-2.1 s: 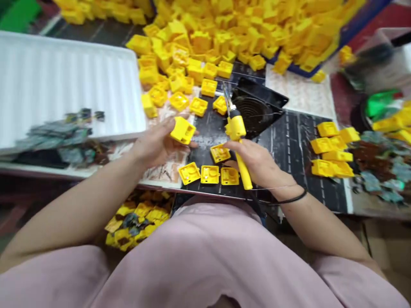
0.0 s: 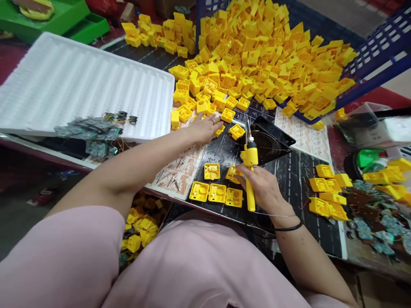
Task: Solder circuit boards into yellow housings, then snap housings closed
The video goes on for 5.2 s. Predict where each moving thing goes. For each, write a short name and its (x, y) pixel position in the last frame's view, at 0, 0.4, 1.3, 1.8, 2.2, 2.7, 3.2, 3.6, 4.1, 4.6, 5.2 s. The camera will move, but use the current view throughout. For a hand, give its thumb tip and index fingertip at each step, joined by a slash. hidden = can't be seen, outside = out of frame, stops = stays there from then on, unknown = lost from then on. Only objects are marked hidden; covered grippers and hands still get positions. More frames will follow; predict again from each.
yellow soldering iron: (249, 167) (254, 167) (250, 168) (247, 167) (249, 166) (235, 166) (243, 165) (249, 165) (255, 165) (275, 168) (275, 170)
yellow plastic housing: (212, 171) (212, 171) (212, 171) (218, 172) (223, 176) stops
yellow plastic housing: (218, 129) (212, 137) (188, 163) (198, 169) (206, 175) stops
yellow plastic housing: (200, 121) (200, 121) (200, 121) (200, 121) (200, 121) (200, 121) (208, 139) (208, 138) (214, 139) (210, 157) (210, 157)
left hand: (217, 136)/(223, 124) (208, 128)/(218, 140) (193, 170)/(197, 153) (218, 167)/(216, 164) (194, 162)/(198, 153) (206, 143)/(205, 136) (207, 130)/(219, 136) (207, 132)/(221, 140) (213, 138)/(216, 140) (232, 135)/(240, 125) (231, 126)/(233, 136)
right hand: (239, 175)/(237, 168) (239, 175)/(237, 168) (236, 179)/(235, 169) (235, 180)/(232, 169) (232, 181)/(232, 169) (221, 182)/(221, 168) (229, 175)/(229, 166) (232, 175)/(232, 166) (236, 175)/(237, 166) (252, 177)/(257, 168) (252, 178)/(256, 169)

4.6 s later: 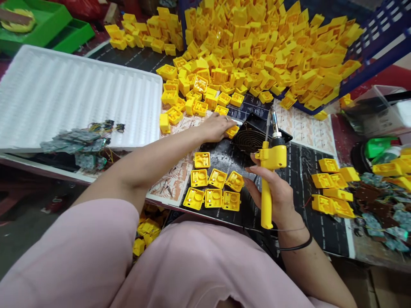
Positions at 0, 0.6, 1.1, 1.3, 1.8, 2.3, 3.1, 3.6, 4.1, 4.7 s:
yellow soldering iron: (269, 169) (269, 172) (267, 171) (257, 167) (228, 156) (247, 162) (272, 167) (287, 178) (276, 184) (280, 196)
yellow plastic housing: (232, 130) (223, 136) (221, 163) (221, 163) (217, 164) (220, 166) stops
yellow plastic housing: (164, 123) (164, 123) (164, 123) (164, 123) (164, 123) (169, 128) (229, 150) (237, 162) (241, 168) (238, 170)
left hand: (226, 135)/(235, 122) (222, 127)/(225, 136) (215, 153)/(221, 147) (202, 159)/(210, 156) (198, 158)/(188, 157) (166, 124)/(174, 119) (225, 158)/(240, 149) (238, 164)/(244, 160) (239, 174)/(255, 164) (236, 164)/(247, 160)
right hand: (246, 180)/(249, 171) (246, 181)/(248, 172) (244, 181)/(246, 171) (238, 180)/(237, 170) (224, 166)/(216, 158) (235, 172)/(231, 167) (250, 178)/(253, 169) (262, 184)/(266, 178) (258, 189)/(257, 183) (244, 216)/(259, 198)

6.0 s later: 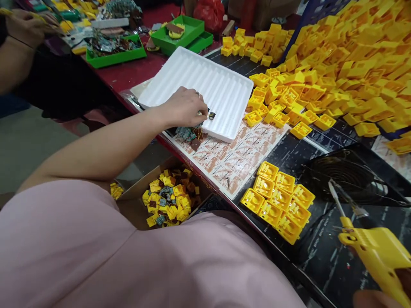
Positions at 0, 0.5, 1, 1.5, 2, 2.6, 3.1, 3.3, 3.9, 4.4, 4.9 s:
yellow soldering iron: hidden hidden outside (396, 257) (367, 235) (372, 242) (342, 234) (336, 228) (347, 224) (325, 216) (332, 218)
left hand: (202, 119)/(200, 121) (211, 131)/(205, 133) (252, 165)/(252, 166) (259, 164)/(258, 164) (262, 163)/(259, 164) (266, 162)/(262, 163) (259, 168)/(258, 171) (258, 169)/(258, 171) (262, 164)/(260, 166) stops

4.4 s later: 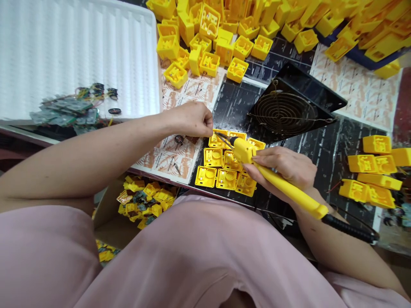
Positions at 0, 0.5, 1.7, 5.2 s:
yellow soldering iron: (263, 169) (268, 171) (281, 171) hidden
left hand: (206, 132)/(205, 135) (207, 132)/(206, 134) (207, 133)/(208, 134) (200, 155)/(201, 154)
right hand: (244, 164)/(255, 167) (248, 164)/(259, 169) (260, 167)/(271, 155) unknown

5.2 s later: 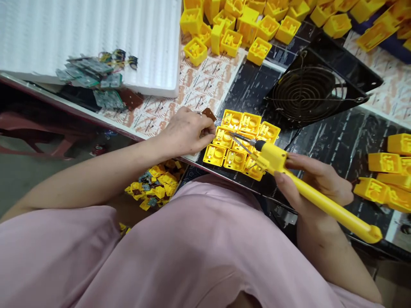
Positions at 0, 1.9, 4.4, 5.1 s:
left hand: (210, 134)/(211, 135) (208, 138)/(208, 135) (156, 53)/(160, 56) (203, 147)/(202, 148)

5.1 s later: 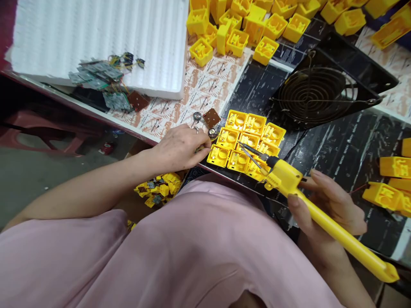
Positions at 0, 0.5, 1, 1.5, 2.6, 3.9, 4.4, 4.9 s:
yellow soldering iron: (303, 200) (280, 204) (281, 209) (276, 207) (286, 211) (284, 204) (292, 188) (297, 180)
left hand: (207, 147)/(206, 148) (205, 151)/(204, 152) (204, 157)/(200, 160) (204, 151)/(202, 153) (207, 158)/(202, 159) (208, 149)/(205, 152) (166, 90)/(168, 96) outside/(118, 4)
right hand: (281, 194)/(302, 177) (261, 194)/(270, 194) (260, 201)/(266, 192) (261, 196)/(268, 201) (265, 202)/(269, 206) (271, 194)/(275, 195) (275, 175)/(288, 159) unknown

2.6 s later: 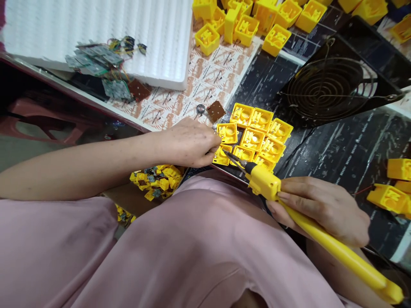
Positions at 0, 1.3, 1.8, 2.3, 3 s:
yellow soldering iron: (292, 210) (290, 202) (298, 186) (306, 179) (321, 163)
green circuit board with wired speaker: hidden hidden hidden (123, 7) (266, 147)
left hand: (209, 152)/(204, 153) (210, 144)/(208, 147) (169, 79)/(170, 86) outside (259, 120)/(246, 96)
right hand: (269, 200)/(274, 204) (276, 192)/(280, 193) (280, 173)/(298, 156) unknown

